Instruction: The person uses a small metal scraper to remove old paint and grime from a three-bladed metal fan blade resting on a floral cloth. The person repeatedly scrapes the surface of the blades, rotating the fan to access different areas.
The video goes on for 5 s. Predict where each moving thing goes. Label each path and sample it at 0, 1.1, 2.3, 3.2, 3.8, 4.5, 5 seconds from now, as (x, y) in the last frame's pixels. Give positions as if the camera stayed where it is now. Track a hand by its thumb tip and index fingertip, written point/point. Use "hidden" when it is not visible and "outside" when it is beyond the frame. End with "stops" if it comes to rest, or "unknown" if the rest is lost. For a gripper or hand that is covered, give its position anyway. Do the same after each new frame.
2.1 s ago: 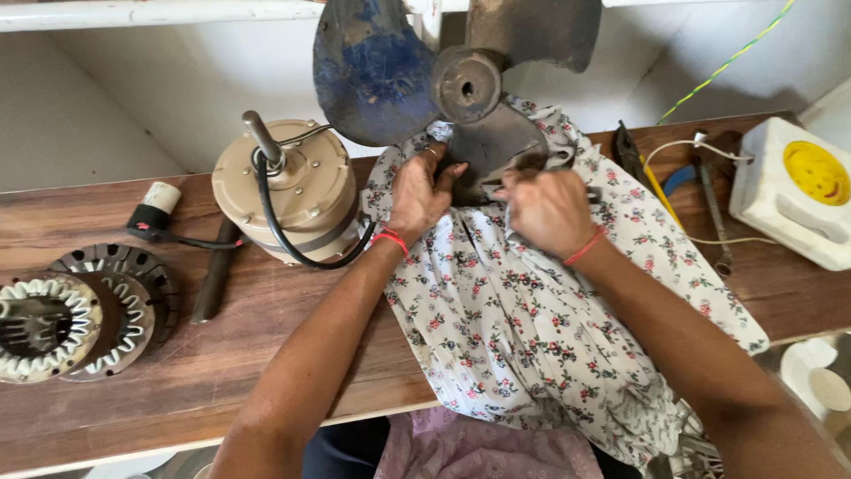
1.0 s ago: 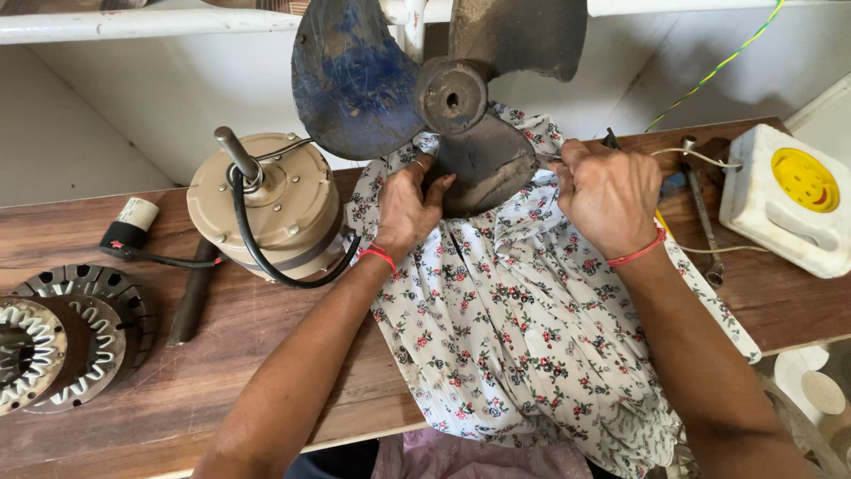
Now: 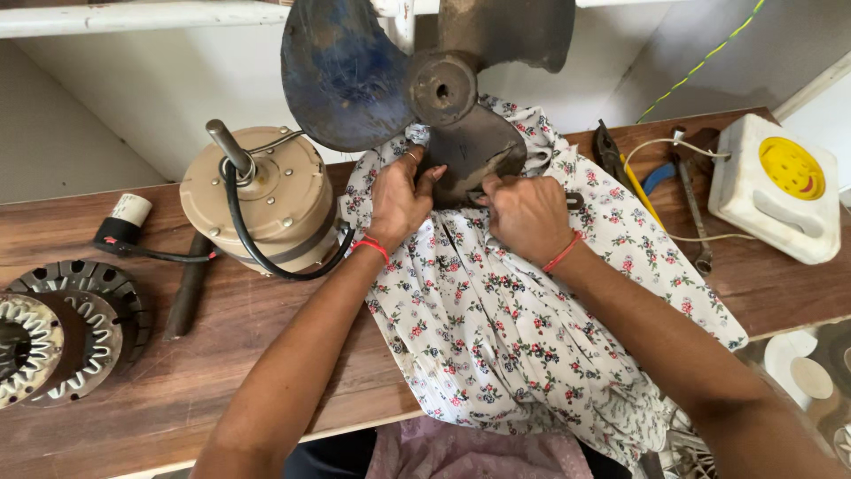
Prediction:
small flat metal scraper: (525, 200) (578, 166) (579, 162) (543, 186) (559, 170) (543, 172) (519, 190)
right hand: (495, 208)/(494, 193) (542, 169)/(545, 162) (548, 165)/(554, 162) (517, 194)/(518, 186) (510, 176)/(526, 173) (508, 174)/(514, 168) (482, 192)/(490, 188)

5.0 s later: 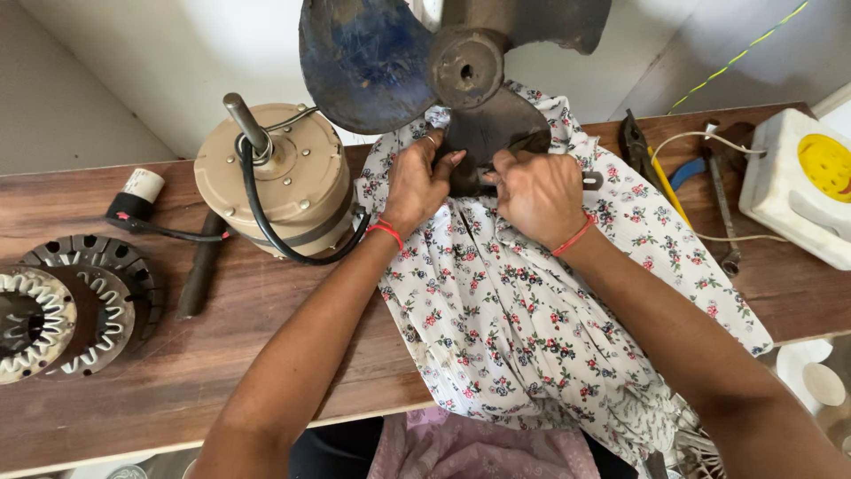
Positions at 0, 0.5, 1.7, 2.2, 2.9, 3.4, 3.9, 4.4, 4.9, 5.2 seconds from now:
small flat metal scraper: (540, 178) (591, 142) (548, 176) (580, 162) (563, 174) (540, 182) (605, 157) (553, 180) (586, 164) (559, 175)
right hand: (501, 179)/(510, 176) (553, 135)/(573, 142) (508, 162)/(520, 169) (530, 154)/(549, 158) (531, 179)/(529, 171) (506, 185)/(501, 178) (551, 160)/(560, 149) (524, 193)/(512, 175) (547, 173)/(543, 157) (526, 186)/(522, 173)

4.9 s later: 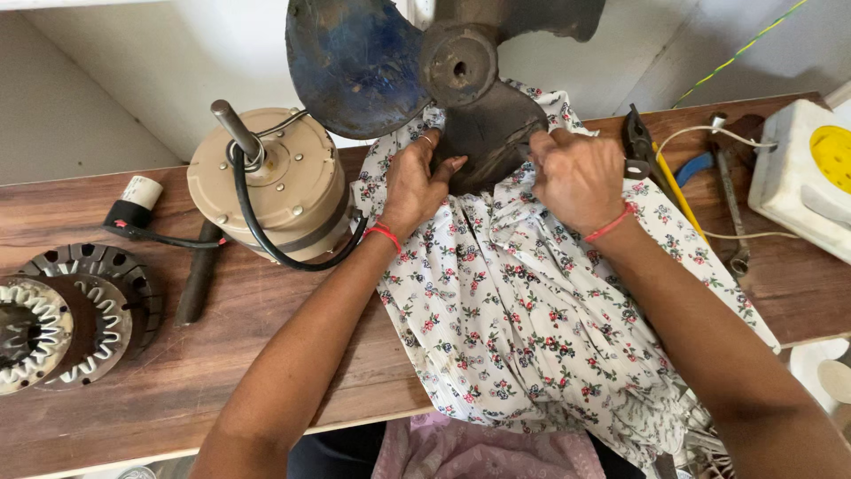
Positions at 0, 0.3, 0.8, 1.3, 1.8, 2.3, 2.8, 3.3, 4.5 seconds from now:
three-bladed blue metal fan blade: (459, 69) (458, 66) (462, 65) (461, 64) (461, 64) (462, 63) (462, 61) (467, 61) (519, 67)
small flat metal scraper: (584, 160) (557, 170) (599, 146) (559, 164) (562, 162) (544, 178) (587, 152) (533, 174) (559, 163)
left hand: (457, 157)/(440, 130) (454, 154)/(438, 125) (457, 164)/(440, 149) (457, 160)/(441, 150) (459, 158)/(446, 144) (458, 160)/(443, 147) (461, 158)/(441, 138) (466, 156)/(448, 136) (453, 149)/(389, 116)
right hand: (545, 169)/(541, 153) (523, 183)/(518, 170) (547, 141)/(564, 141) (519, 167)/(518, 160) (508, 157)/(525, 158) (503, 183)/(500, 178) (533, 140)/(550, 142) (485, 183)/(491, 176) (555, 178)/(541, 154)

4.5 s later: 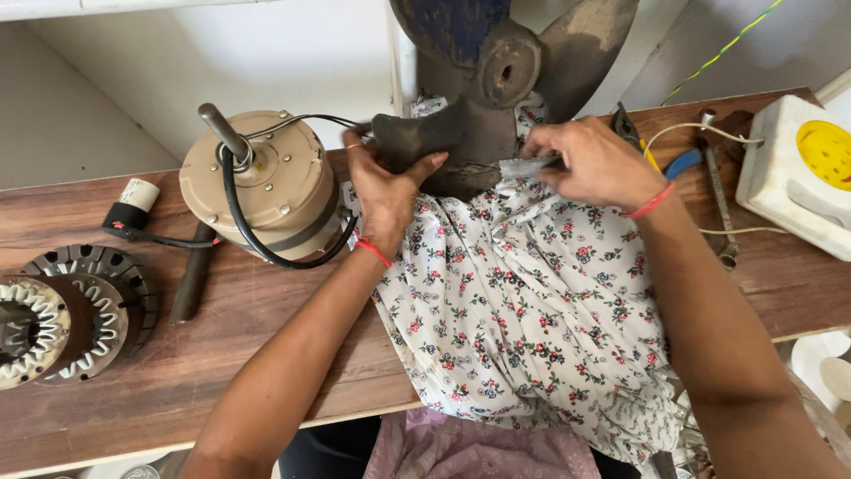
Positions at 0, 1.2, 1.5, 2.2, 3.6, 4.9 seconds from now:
small flat metal scraper: (548, 165) (561, 161) (561, 162) (528, 182) (541, 181) (559, 161)
left hand: (443, 154)/(380, 122) (446, 161)/(441, 166) (446, 162)/(440, 170) (443, 158)/(439, 155) (445, 158)/(444, 154) (441, 151)/(415, 157)
right hand: (545, 179)/(530, 157) (523, 180)/(536, 170) (519, 176)/(531, 168) (497, 205)/(496, 191) (494, 190)/(504, 180) (507, 159)/(530, 157)

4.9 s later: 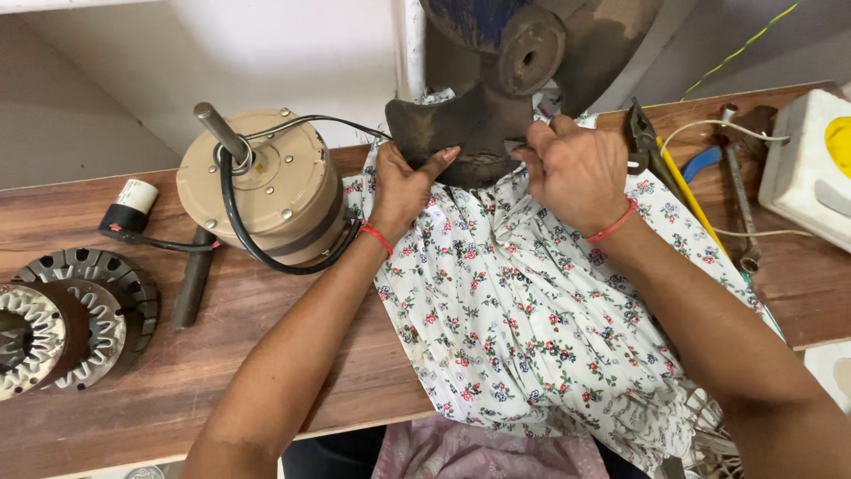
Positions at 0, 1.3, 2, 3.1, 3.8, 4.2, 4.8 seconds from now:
small flat metal scraper: (572, 156) (576, 125) (601, 119) (603, 128) (607, 114) (589, 110) (559, 150)
left hand: (450, 145)/(423, 151) (455, 151)/(450, 154) (455, 153)/(452, 158) (453, 149)/(451, 153) (454, 150)/(442, 171) (452, 153)/(449, 159) (450, 149)/(438, 168)
right hand: (518, 154)/(542, 151) (564, 134)/(559, 113) (551, 116)/(574, 109) (549, 117)/(577, 121) (550, 111)/(569, 110) (539, 127)/(546, 118) (503, 150)/(526, 147)

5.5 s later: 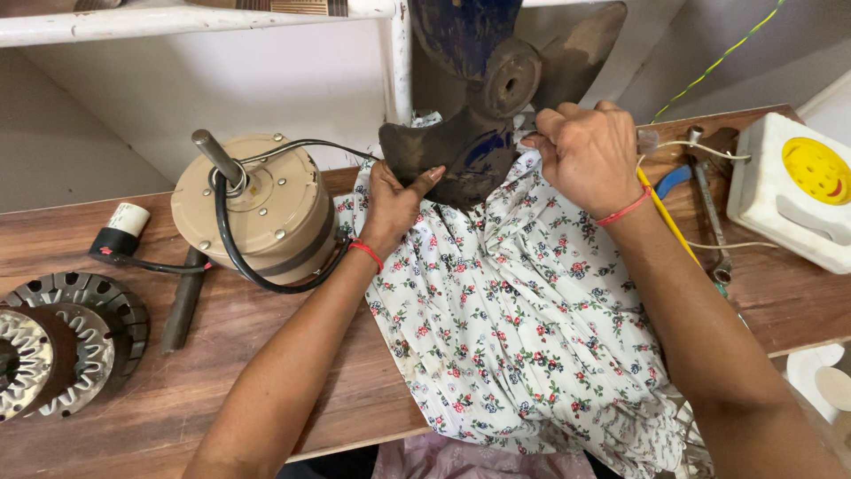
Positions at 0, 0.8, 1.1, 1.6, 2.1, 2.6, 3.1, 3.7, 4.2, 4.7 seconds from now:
small flat metal scraper: (585, 138) (533, 191) (589, 147) (588, 146) (584, 149) (566, 168) (587, 146) (560, 161) (600, 146) (566, 157)
left hand: (442, 173)/(440, 173) (439, 173)/(437, 175) (437, 168)/(418, 181) (441, 171)/(434, 181) (441, 171)/(439, 170) (441, 171)/(434, 186) (442, 173)/(441, 182) (440, 172)/(440, 174) (438, 171)/(438, 172) (440, 170)/(427, 175)
right hand: (526, 141)/(549, 141) (492, 201)/(500, 193) (531, 146)/(556, 148) (528, 151)/(553, 149) (534, 157)/(546, 153) (518, 184)/(536, 176) (528, 155)/(545, 150) (523, 182)/(527, 174) (533, 148)/(562, 150) (523, 165)/(539, 160)

